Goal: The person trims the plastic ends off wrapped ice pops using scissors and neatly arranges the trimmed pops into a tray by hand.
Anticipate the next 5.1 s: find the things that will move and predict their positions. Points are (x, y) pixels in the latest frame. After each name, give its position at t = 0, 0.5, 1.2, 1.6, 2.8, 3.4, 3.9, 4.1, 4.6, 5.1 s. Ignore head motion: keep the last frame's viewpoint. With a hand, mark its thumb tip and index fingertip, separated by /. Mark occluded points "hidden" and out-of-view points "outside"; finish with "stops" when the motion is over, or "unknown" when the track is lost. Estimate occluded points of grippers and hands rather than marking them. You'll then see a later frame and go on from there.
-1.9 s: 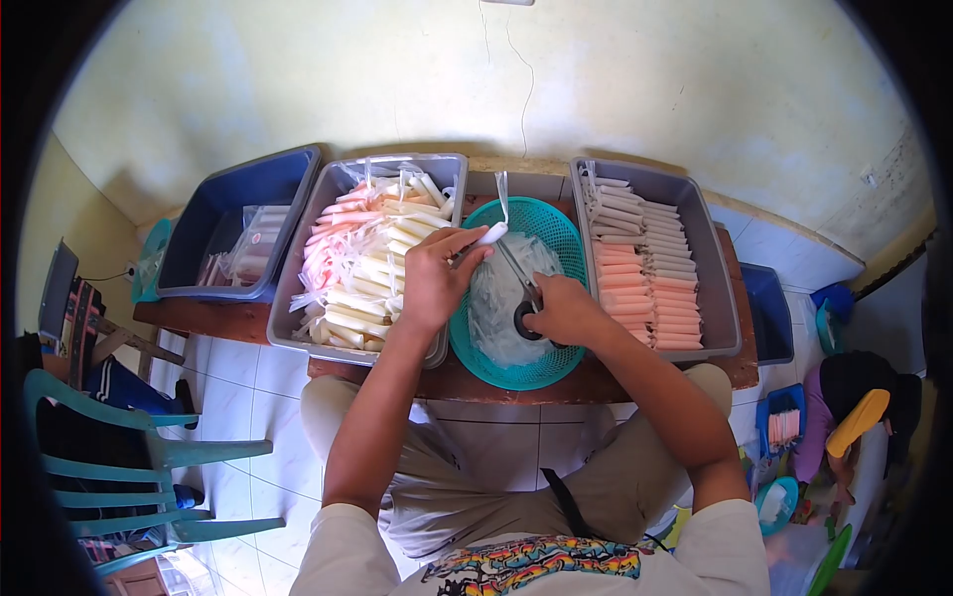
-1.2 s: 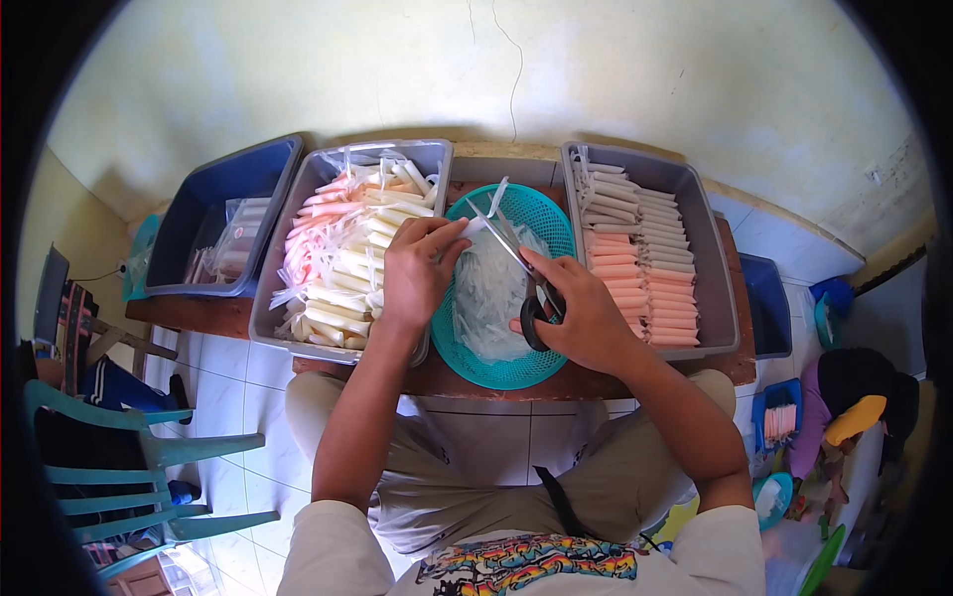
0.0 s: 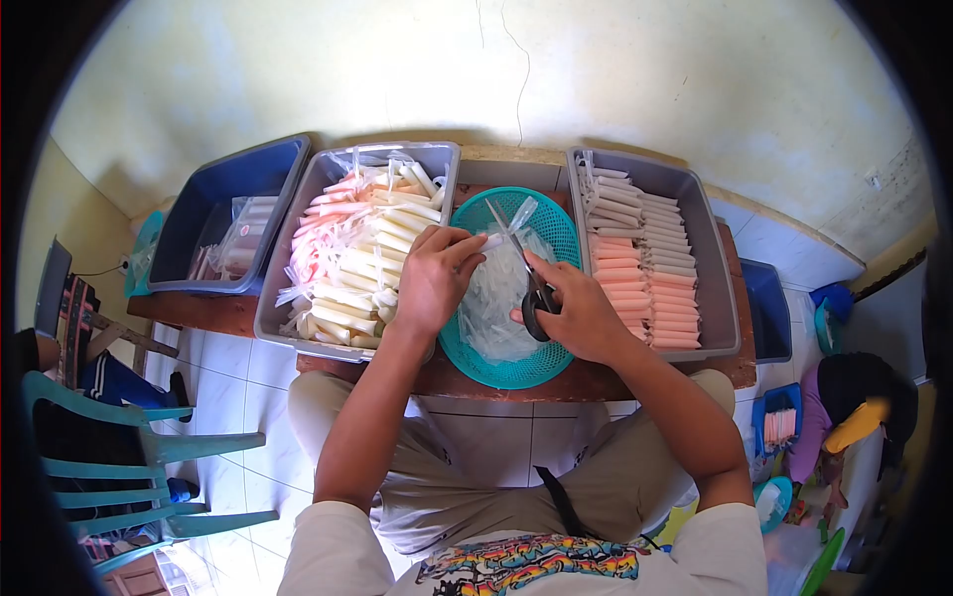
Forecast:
black-handled scissors: (530, 273) (535, 274) (506, 282) (501, 287) (528, 298) stops
white ice pop: (479, 243) (481, 244) (481, 243) (492, 243) (539, 248) (585, 250) (668, 241) (664, 255) (660, 258) (660, 263)
left hand: (479, 259)/(484, 237) (476, 258)/(480, 237) (480, 256)/(480, 228) (491, 259)/(489, 230) (546, 258)/(533, 211) (576, 249)/(573, 230) (666, 245)/(667, 227) (653, 257)/(664, 243) (643, 268)/(663, 256) (641, 270)/(658, 260)
right hand: (514, 319)/(527, 253) (512, 308)/(536, 253) (503, 319)/(516, 273) (499, 325)/(513, 275) (558, 280)/(563, 263) (618, 267)/(614, 246) (696, 246)/(692, 239) (694, 252)/(686, 250) (686, 255)/(679, 254) (692, 264)/(681, 259)

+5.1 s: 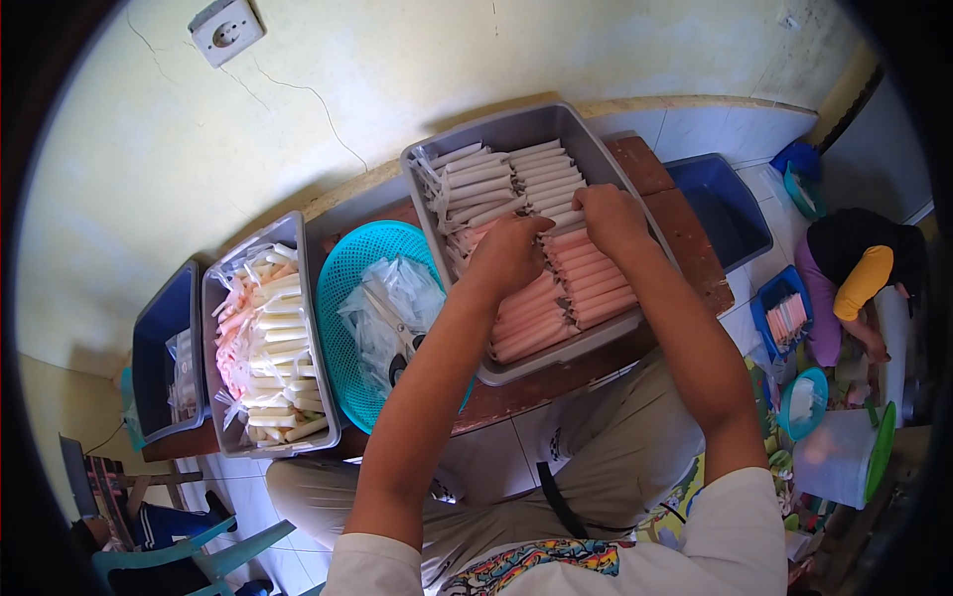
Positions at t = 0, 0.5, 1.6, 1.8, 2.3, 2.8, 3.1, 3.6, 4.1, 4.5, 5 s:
white ice pop: (563, 219) (586, 205) stops
pink ice pop: hidden hidden (509, 246) (512, 242) (486, 225) (460, 242) (438, 268) (388, 304) (360, 323) (350, 323) (326, 318)
left hand: (529, 247)/(548, 225) (504, 221)/(519, 203) (479, 274)/(485, 263) (491, 264)/(496, 250) (491, 232)/(479, 215) (465, 250)/(455, 227) (441, 279)/(434, 257) (393, 318)/(387, 293) (360, 339)/(356, 317) (355, 344)/(346, 317) (330, 337)/(318, 316)
right hand: (595, 208)/(581, 207) (564, 214)/(551, 200) (536, 255)/(530, 246) (545, 247)/(539, 234) (494, 262)/(491, 247) (475, 222)/(466, 212) (453, 233)/(446, 235) (410, 246)/(407, 251) (377, 259)/(374, 259) (364, 256)/(362, 261) (393, 366)/(398, 329)

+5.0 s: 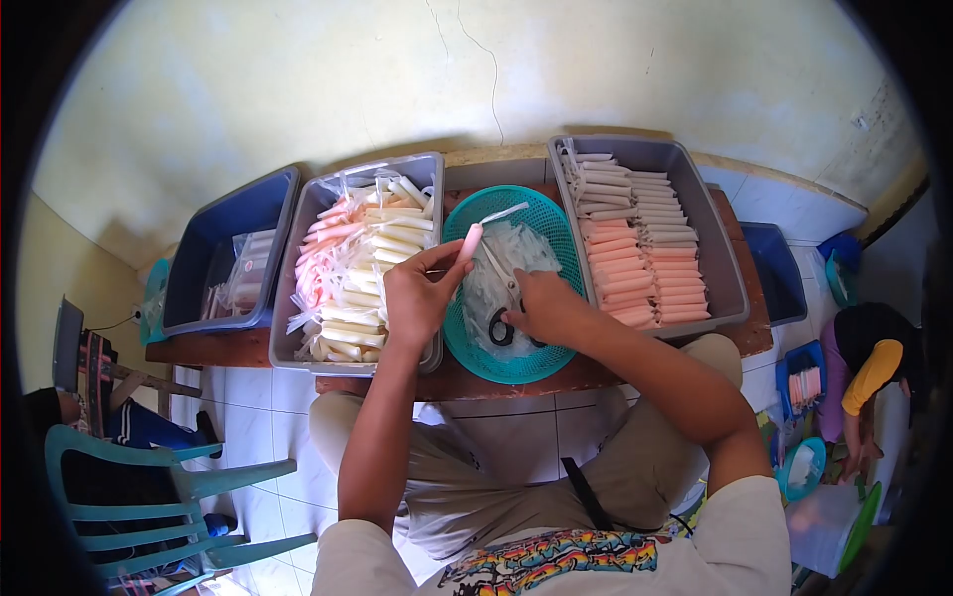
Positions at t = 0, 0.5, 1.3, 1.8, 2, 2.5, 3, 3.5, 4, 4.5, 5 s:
black-handled scissors: (511, 291) (511, 289) (530, 294) (527, 287) (525, 281) (526, 279) (523, 286) (527, 276) (513, 277) (509, 280) (508, 291)
pink ice pop: (469, 246) (467, 243) (444, 231) (470, 247) (474, 248) (479, 250) (474, 254) (472, 250) (469, 243) stops
left hand: (469, 263)/(459, 242) (466, 261)/(455, 241) (444, 247)/(433, 226) (465, 263)/(458, 240) (469, 266)/(464, 244) (471, 269)/(470, 246) (467, 269)/(467, 246) (463, 267)/(463, 246) (460, 259)/(458, 236) (463, 259)/(464, 218) (476, 259)/(471, 212)
right hand: (506, 314)/(517, 283) (510, 323)/(524, 281) (517, 345)/(520, 265) (510, 336)/(513, 254) (509, 330)/(516, 249) (507, 326)/(517, 249) (501, 327)/(516, 255) (501, 313)/(525, 246) (513, 312)/(520, 261) (505, 323)/(520, 269) (507, 313)/(514, 270)

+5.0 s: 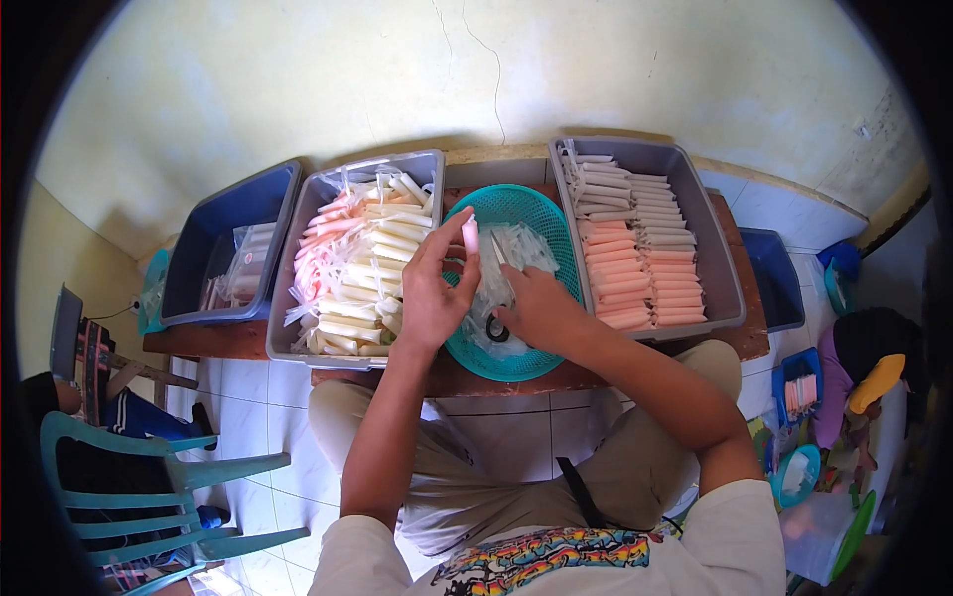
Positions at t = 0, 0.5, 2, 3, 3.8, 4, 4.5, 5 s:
pink ice pop: (471, 235) (599, 236) (712, 247) (707, 247) (709, 246) stops
left hand: (474, 256)/(469, 209) (548, 250)/(531, 212) (650, 266)/(653, 252) (656, 270)/(656, 259) (658, 278)/(654, 269) (661, 280)/(653, 272) (653, 244)/(656, 240) (640, 234)/(650, 225)
right hand: (503, 311)/(511, 268) (560, 267)/(565, 247) (689, 253)/(683, 254) (684, 252)/(680, 256) (692, 253)/(685, 251) (695, 259)/(684, 251) (695, 244)/(682, 228) (673, 236)/(667, 216)

